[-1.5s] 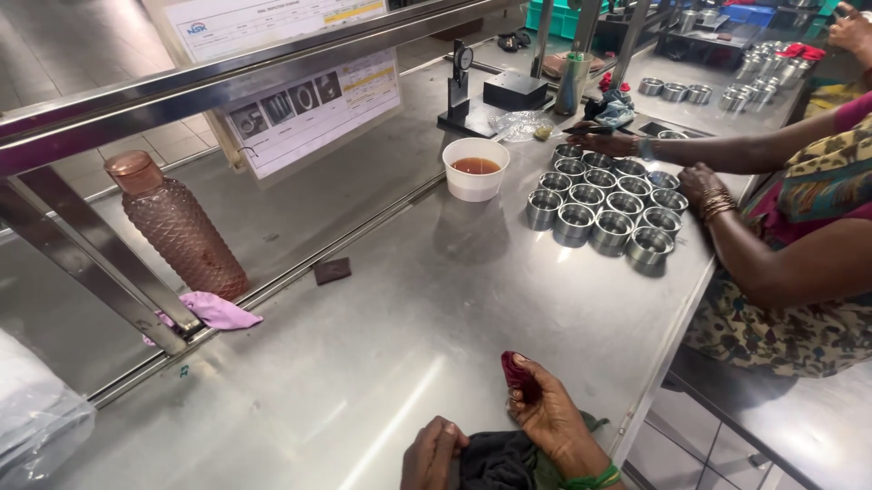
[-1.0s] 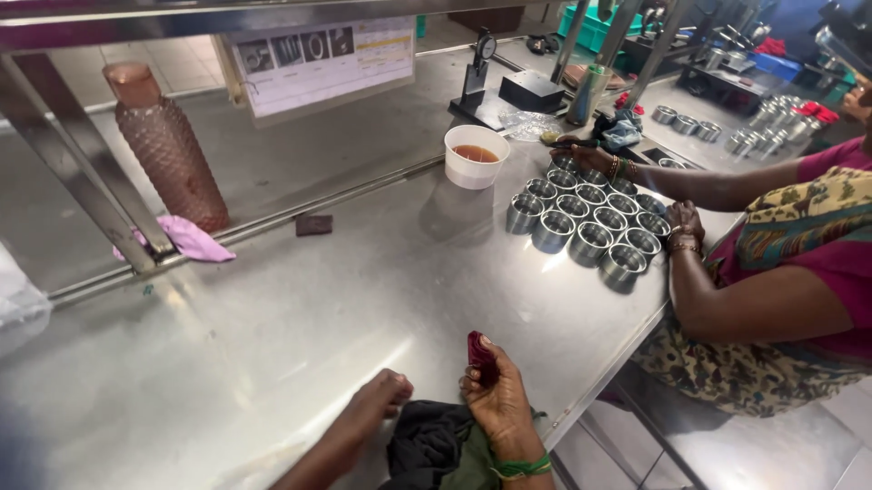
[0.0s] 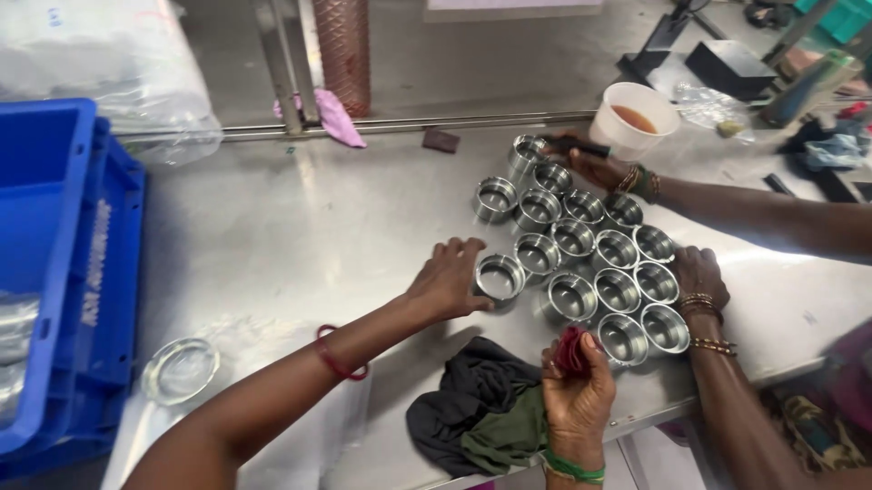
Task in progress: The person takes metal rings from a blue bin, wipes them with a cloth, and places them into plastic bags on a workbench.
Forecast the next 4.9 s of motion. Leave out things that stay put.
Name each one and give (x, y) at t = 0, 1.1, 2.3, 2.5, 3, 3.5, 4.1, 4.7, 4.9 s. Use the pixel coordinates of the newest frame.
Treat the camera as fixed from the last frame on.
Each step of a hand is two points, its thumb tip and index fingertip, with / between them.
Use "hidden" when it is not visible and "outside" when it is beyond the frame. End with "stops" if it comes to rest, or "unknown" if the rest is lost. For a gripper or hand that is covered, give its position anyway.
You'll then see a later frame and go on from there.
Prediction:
maroon abrasive pad: (571, 351) (450, 346) (435, 349) (478, 354) (521, 383) (456, 367) (516, 383) (484, 386) (456, 362)
steel ring: (499, 279) (402, 334) (240, 205) stops
steel ring: (495, 199) (495, 199) (397, 347) (421, 344) (289, 192) stops
steel ring: (535, 256) (535, 256) (535, 256) (535, 256) (486, 275) (448, 365) (306, 224) stops
steel ring: (571, 298) (571, 298) (571, 298) (571, 298) (571, 298) (571, 298) (571, 298) (483, 382) (457, 356)
left hand: (488, 308)/(480, 246) (415, 359)/(416, 302) (446, 392)/(450, 319) (444, 373)/(449, 311) (489, 319)/(500, 260) (470, 388)/(471, 336) (471, 305)/(485, 263) (491, 405)/(508, 367) (475, 412)/(480, 330)
right hand: (590, 340)/(588, 343) (456, 356)/(458, 303) (471, 367)/(470, 296) (482, 367)/(483, 306) (528, 365)/(542, 333) (488, 381)/(489, 312) (515, 387)/(539, 339) (520, 391)/(525, 328) (498, 380)/(499, 311)

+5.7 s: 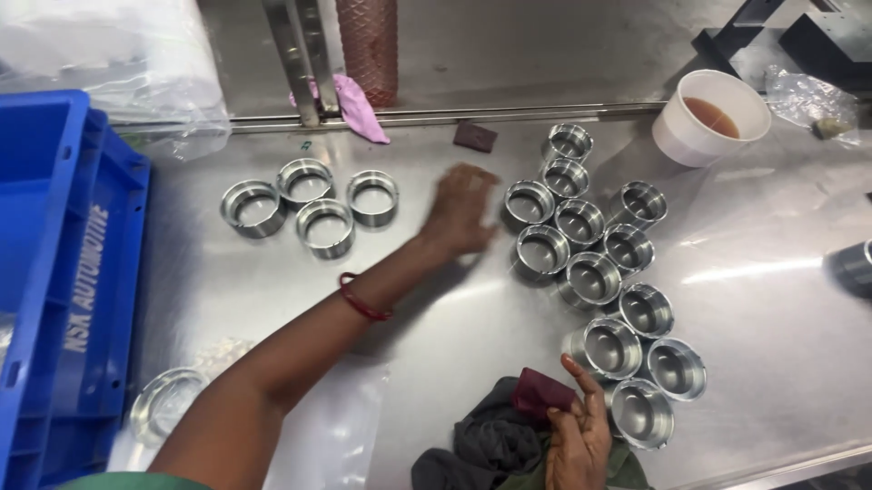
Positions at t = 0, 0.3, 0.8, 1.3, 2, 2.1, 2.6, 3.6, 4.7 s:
maroon abrasive pad: (541, 395) (544, 397) (555, 403) (463, 426) (627, 414) (599, 418) (503, 369) (541, 376) (549, 377)
steel ring: (529, 204) (506, 215) (440, 361) (409, 478) (256, 263) stops
steel ring: (541, 250) (541, 250) (541, 250) (541, 250) (534, 308) (526, 323) (509, 393) (359, 165) (359, 165)
steel ring: (568, 143) (568, 143) (568, 143) (568, 143) (568, 143) (568, 143) (568, 143) (568, 143) (402, 363)
left hand: (488, 224)/(487, 183) (520, 260)/(515, 241) (454, 386)/(481, 317) (470, 486)/(478, 378) (531, 337)/(555, 269) (529, 355)/(549, 298) (513, 448)/(536, 354) (465, 186)/(480, 142) (397, 380)/(458, 324)
right hand: (553, 410)/(569, 360) (557, 412)/(572, 362) (554, 401)/(584, 362) (499, 427)/(500, 345) (629, 423)/(633, 398) (600, 419)/(625, 385) (545, 402)/(561, 324) (557, 400)/(564, 345) (549, 380)/(578, 341)

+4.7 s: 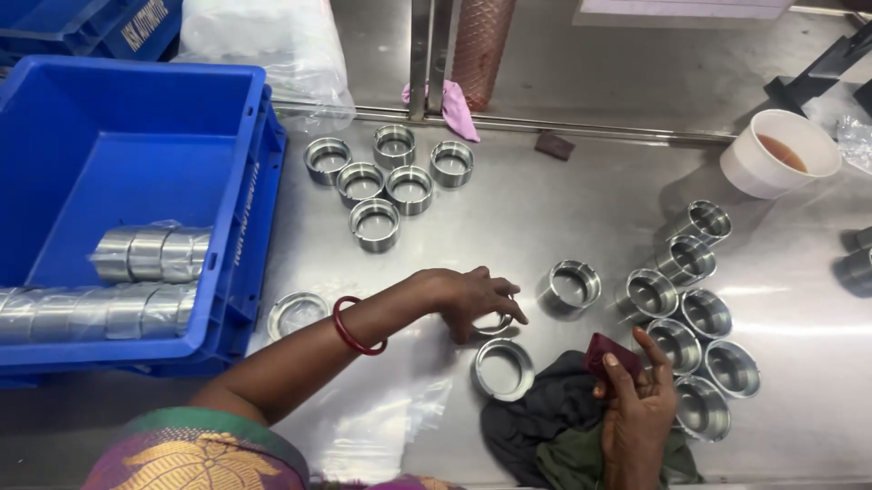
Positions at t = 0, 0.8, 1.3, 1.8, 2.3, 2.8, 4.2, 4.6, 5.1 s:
maroon abrasive pad: (610, 358) (517, 323) (655, 404) (534, 373) (669, 406) (617, 375) (601, 380) (642, 375) (625, 391)
steel ring: (492, 318) (533, 321) (459, 190) stops
steel ring: (503, 369) (503, 369) (508, 381) (551, 373) (453, 259) (459, 231) stops
steel ring: (572, 286) (572, 286) (572, 286) (572, 286) (572, 286) (588, 357) (523, 191) stops
steel ring: (650, 294) (650, 294) (650, 294) (650, 294) (650, 294) (650, 294) (586, 380) (595, 330) (541, 200)
left hand: (471, 344)/(529, 305) (526, 361)/(541, 300) (465, 399)/(538, 384) (546, 415)/(558, 339) (477, 280)/(494, 244) (612, 349)/(583, 339) (606, 364)/(571, 369) (585, 362)/(609, 310) (549, 217)/(535, 176)
right hand: (612, 359)/(639, 331) (562, 346)/(570, 286) (668, 396)/(702, 372) (573, 394)/(594, 329) (661, 411)/(711, 380) (619, 394)/(650, 339) (598, 401)/(627, 334) (648, 389)/(676, 339) (634, 403)/(659, 366)

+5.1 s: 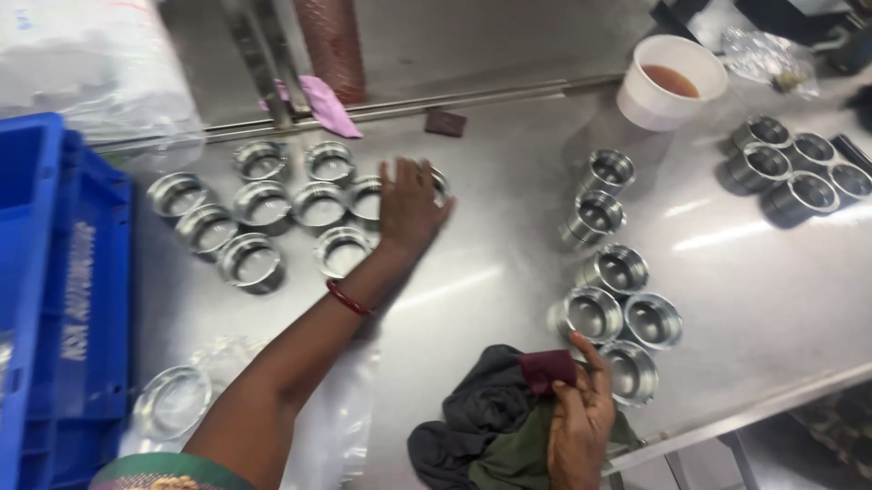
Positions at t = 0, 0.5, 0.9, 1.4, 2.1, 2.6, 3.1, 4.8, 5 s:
maroon abrasive pad: (548, 370) (560, 372) (561, 352) (534, 342) (549, 368) (562, 351) (439, 384) hidden (664, 370)
steel ring: (431, 186) (353, 141) stops
steel ring: (610, 171) (610, 171) (610, 171) (610, 171) (602, 174) (427, 191) stops
steel ring: (598, 215) (598, 215) (598, 215) (598, 215) (598, 212) (449, 310) (417, 396) (384, 267) (384, 267)
steel ring: (620, 269) (620, 269) (620, 269) (620, 269) (620, 269) (620, 269) (620, 269) (620, 269) (640, 294)
steel ring: (591, 314) (594, 323) (527, 319) (477, 317) (391, 217) stops
left hand: (449, 199)/(424, 159) (577, 362)/(624, 302) (557, 312)/(533, 302) (480, 345)/(491, 285) (609, 243)/(612, 184) (471, 333)/(467, 258) (458, 418)/(462, 343) (525, 240)/(532, 212) (622, 343)/(672, 305)
right hand: (558, 381)/(576, 336) (573, 384)/(593, 343) (564, 376)/(604, 330) (546, 357)/(559, 295) (548, 371)/(578, 333) (569, 351)/(605, 316) (480, 381)/(483, 308) unknown

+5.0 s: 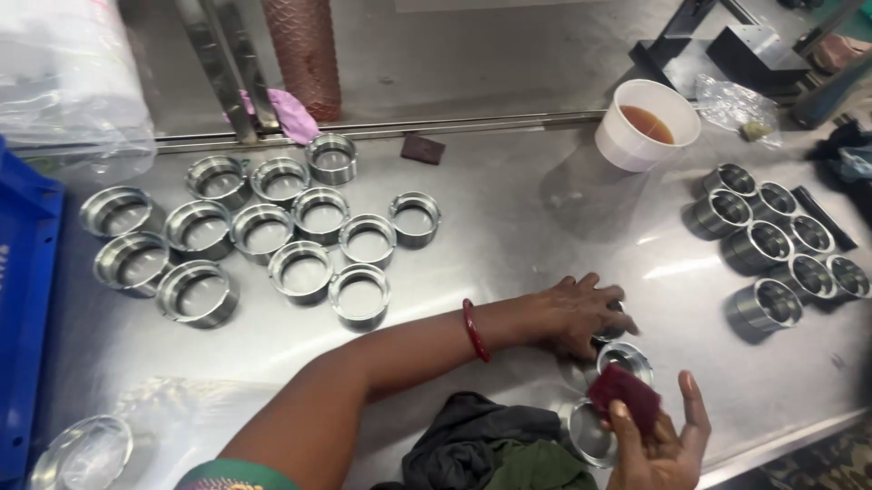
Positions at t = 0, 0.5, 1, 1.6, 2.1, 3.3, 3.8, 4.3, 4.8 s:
maroon abrasive pad: (623, 396) (509, 401) (672, 419) (587, 416) (535, 403) (497, 379) (519, 356) (567, 371) (539, 258)
steel ring: (605, 321) (517, 419) (443, 266) (410, 188) stops
steel ring: (624, 362) (624, 362) (624, 362) (550, 371) (496, 408) (405, 229) stops
steel ring: (594, 431) (594, 431) (594, 431) (594, 431) (594, 431) (510, 406) (474, 320) (453, 271) (407, 273)
left hand: (584, 367)/(632, 331) (515, 458)/(531, 370) (463, 292)/(482, 263) (561, 393)/(552, 347) (490, 429)/(515, 360) (508, 453)/(517, 364) (446, 377)/(472, 347) (479, 292)/(482, 250) (392, 287)/(401, 280)
right hand: (626, 411)/(689, 386) (551, 411)/(570, 339) (658, 417)/(717, 398) (597, 437)/(624, 391) (547, 427)/(554, 351) (544, 420)/(543, 355) (535, 366)/(523, 308) (582, 372)/(579, 326) (533, 201)/(517, 190)

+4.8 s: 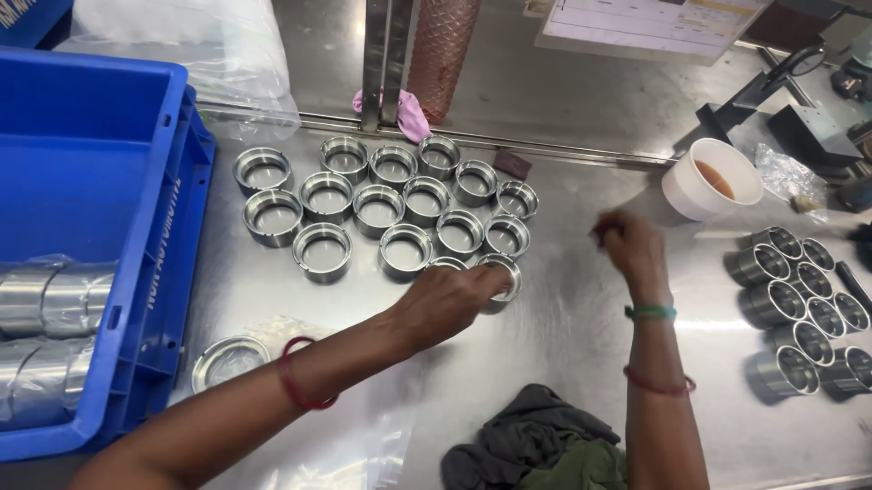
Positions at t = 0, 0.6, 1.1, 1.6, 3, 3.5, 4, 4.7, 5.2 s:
maroon abrasive pad: (617, 286) (599, 180) stops
black and green cloth: (538, 446) (521, 471) (548, 415) (513, 398) (592, 384) stops
steel ring: (446, 271) (446, 271) (446, 271) (446, 271) (446, 271) (440, 302) (436, 316) (384, 388) (418, 392)
clear plastic bag: (334, 436) (334, 436) (334, 436) (334, 436) (334, 436) outside (228, 478) outside outside
left hand: (489, 290)/(498, 285) (441, 341)/(419, 365) (506, 360)/(501, 357) (493, 379)/(477, 329) (337, 485)/(334, 474) (331, 451)/(291, 451) (340, 420)/(336, 424) (309, 407)/(297, 415) (355, 420)/(359, 431)
right hand: (614, 234)/(599, 222) outside/(516, 449) (526, 452)/(541, 398) (531, 447)/(519, 395) (447, 327)/(446, 287) (400, 336)/(427, 277) (407, 351)/(414, 286) (344, 448)/(351, 375) (400, 430)/(386, 385)

